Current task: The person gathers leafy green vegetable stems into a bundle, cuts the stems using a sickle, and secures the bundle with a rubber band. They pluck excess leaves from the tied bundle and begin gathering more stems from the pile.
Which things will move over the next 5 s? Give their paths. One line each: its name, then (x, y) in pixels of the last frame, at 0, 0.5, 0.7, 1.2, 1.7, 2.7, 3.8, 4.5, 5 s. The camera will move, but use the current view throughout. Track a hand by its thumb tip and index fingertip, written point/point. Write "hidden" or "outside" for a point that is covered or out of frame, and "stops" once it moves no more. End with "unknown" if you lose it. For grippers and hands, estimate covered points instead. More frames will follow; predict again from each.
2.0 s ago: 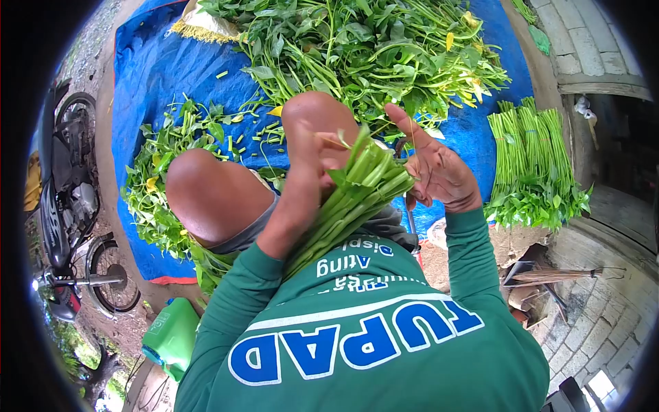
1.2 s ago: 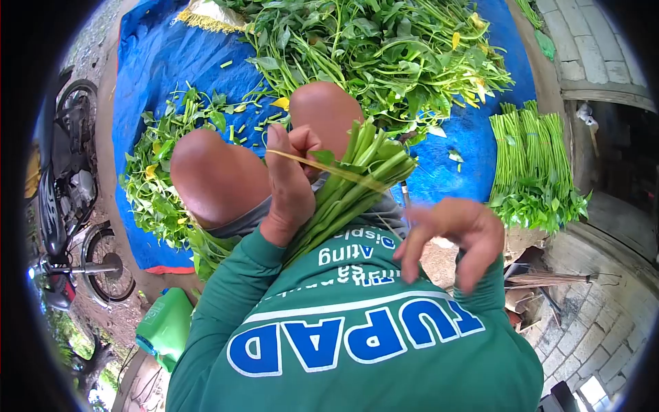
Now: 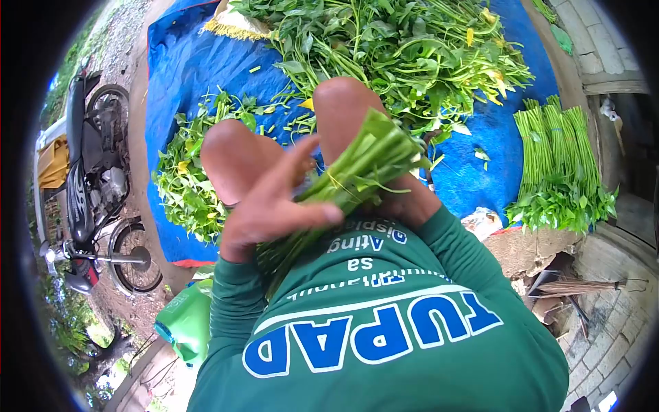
bundle of green stems: (329, 196) (286, 172) (283, 173) (336, 188) (330, 185) (297, 177) (189, 242) (256, 190) (238, 194)
yellow rubber band: (342, 185) (294, 149) (289, 157) (353, 162) (346, 157) (312, 144) (182, 211) (262, 149) (244, 154)
left hand: (325, 194)/(322, 136) (303, 179)/(318, 151) (298, 189)/(315, 162) (358, 194)/(345, 164) (356, 192)/(353, 161) (330, 180)/(327, 144) (198, 268)/(212, 182) (263, 168)/(269, 136) (237, 163)/(257, 126)
right hand: (352, 156)/(331, 158) (332, 141)/(323, 137) (437, 54)/(423, 53) (375, 133)/(366, 119) (390, 156)/(387, 137) (379, 72)/(383, 59) (147, 121)/(150, 81) (256, 72)/(261, 51) (266, 116)/(249, 106)

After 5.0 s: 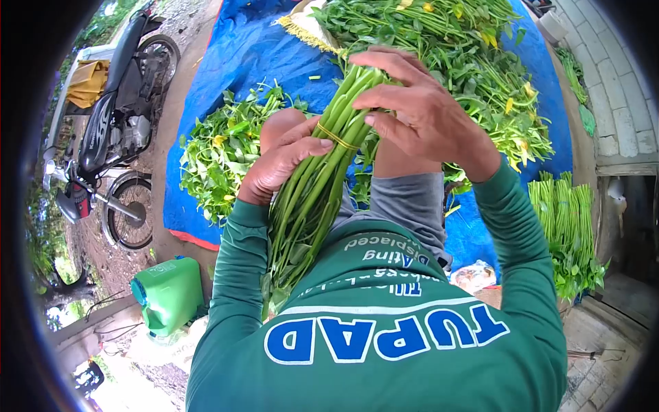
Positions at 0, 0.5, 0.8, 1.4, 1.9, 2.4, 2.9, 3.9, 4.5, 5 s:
bundle of green stems: (317, 170) (312, 172) (292, 171) (269, 159) (365, 204) (378, 197) (377, 180) (247, 30) outside outside
yellow rubber band: (337, 138) (325, 132) (304, 130) (276, 121) (388, 186) (399, 183) (390, 169) hidden hidden hidden
left hand: (327, 143)/(345, 122) (323, 141)/(332, 118) (298, 136)/(317, 113) (304, 171)/(281, 106) (381, 228)/(401, 194) (393, 214)/(408, 191) (383, 196)/(399, 180) unknown
right hand: (376, 115)/(366, 101) (341, 92)/(333, 69) (324, 111)/(321, 85) (267, 70)/(268, 45) (443, 140)/(424, 134) (440, 162)/(438, 162) (440, 160)/(436, 137) unknown

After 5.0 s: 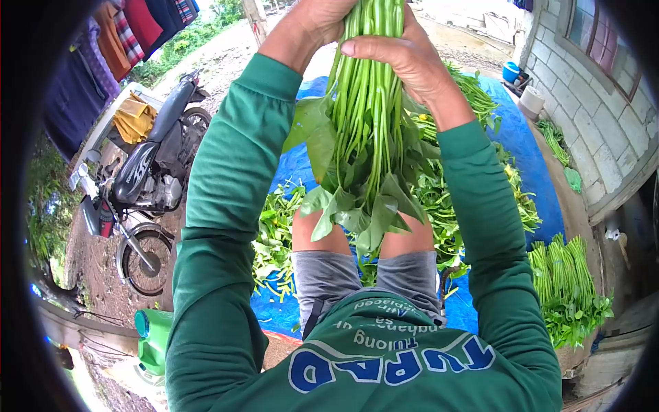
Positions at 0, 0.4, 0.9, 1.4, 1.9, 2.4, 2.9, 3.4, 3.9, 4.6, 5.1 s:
bundle of green stems: (369, 93) (410, 85) (424, 82) (410, 106) (413, 108) (418, 116) (414, 122) (445, 125) (458, 129) (448, 136) (448, 131)
yellow rubber band: hidden hidden outside (428, 12) (418, 19) (426, 18) (417, 31) (441, 44) (455, 60) (464, 51) (460, 43)
broad green leaf: hidden hidden hidden (322, 128) (362, 166) (338, 170) (325, 184) (300, 206) (316, 204) hidden hidden
left hand: outside (350, 60)/(352, 56) (386, 154)/(386, 148) (298, 115)/(318, 114) (359, 139)/(354, 131) (361, 173)/(348, 144) (352, 180)/(344, 170) (400, 177)/(402, 175) (413, 183)/(416, 179) (298, 165)/(298, 163) (410, 173)/(411, 184)
right hand: (346, 39)/outside (418, 37)/(408, 20) (423, 58)/(408, 36) (408, 75)/(397, 49) (404, 85)/(390, 44) (411, 97)/(395, 44) (406, 107)/(387, 54) (455, 142)/(391, 61) (464, 155)/(399, 73) (451, 131)/(425, 66) (448, 120)/(422, 58)

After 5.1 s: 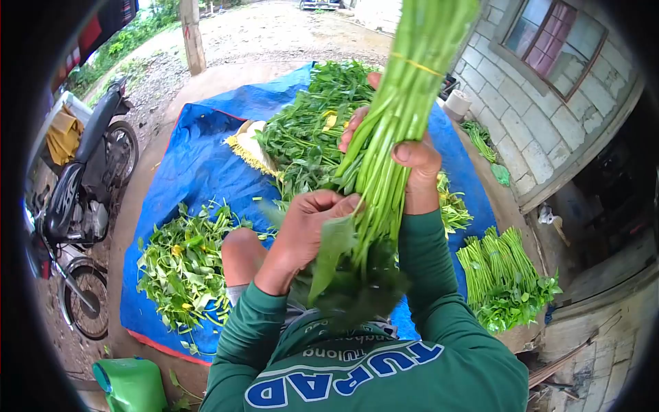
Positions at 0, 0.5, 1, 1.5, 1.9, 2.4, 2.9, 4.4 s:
bundle of green stems: (389, 154) (356, 125) (299, 132) (362, 141) (511, 209) (517, 266) (508, 261) (508, 261)
yellow rubber band: (418, 65) hidden hidden hidden (531, 174) hidden hidden hidden
left hand: (350, 203)/(351, 213) (454, 78)/(407, 34) (357, 105)/(347, 90) (483, 119)/(486, 91) (489, 177)/(484, 145) (274, 184)/(266, 182) (240, 207)/(231, 207) (306, 228)/(287, 228)
right hand: (400, 152)/(369, 77) (322, 132)/(373, 89) (320, 170)/(370, 108) (407, 194)/(477, 141) (506, 235)/(540, 210) (513, 284)/(526, 273) (513, 282)/(525, 270) (419, 233)/(408, 235)

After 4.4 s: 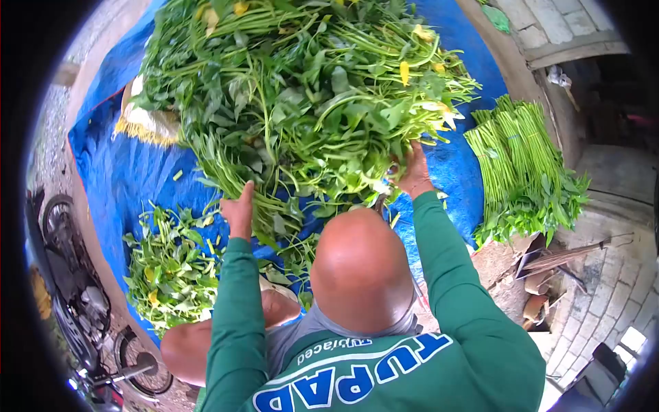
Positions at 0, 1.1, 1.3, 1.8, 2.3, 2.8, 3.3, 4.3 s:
armful of loose leafy stems: (319, 160) (314, 157) (311, 159) (290, 159) (288, 154) (293, 154) (286, 111) (249, 168)
left hand: (248, 187)/(227, 195) (329, 163)/(311, 163) (324, 166)/(315, 169) (278, 209)/(276, 202) (289, 158)/(275, 170) (288, 171)/(286, 181) (254, 152)/(309, 147) (276, 246)/(263, 239)
right hand: (413, 137)/(397, 139) (372, 130)/(379, 141) (360, 138)/(363, 153) (323, 163)/(335, 164) (324, 155)/(308, 164) (308, 161)/(300, 169) (302, 146)/(263, 126) (329, 142)/(332, 146)

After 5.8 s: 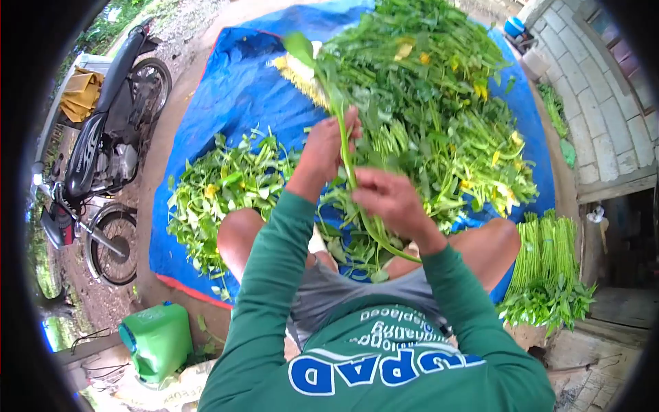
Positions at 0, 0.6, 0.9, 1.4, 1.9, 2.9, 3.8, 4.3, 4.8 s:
small bunch of long leafy stems: (346, 154) (336, 151) (329, 143) (353, 133) (357, 137) (324, 123) (335, 137) (316, 145) (297, 147)
left hand: (343, 107)/(350, 123) (343, 140)/(342, 143) (332, 133)/(333, 135) (356, 132)/(354, 137) (360, 136)/(357, 143) (329, 135)/(329, 129) (337, 128)/(348, 140) (310, 119)/(323, 132) (296, 108)/(302, 129)
right hand: (359, 192)/(353, 172) (432, 110)/(430, 105) (470, 156)/(469, 157) (447, 166)/(449, 170) (446, 149)/(447, 151) (412, 130)/(415, 124) (351, 134)/(340, 121) (367, 218)/(363, 213) (359, 263)/(359, 261)

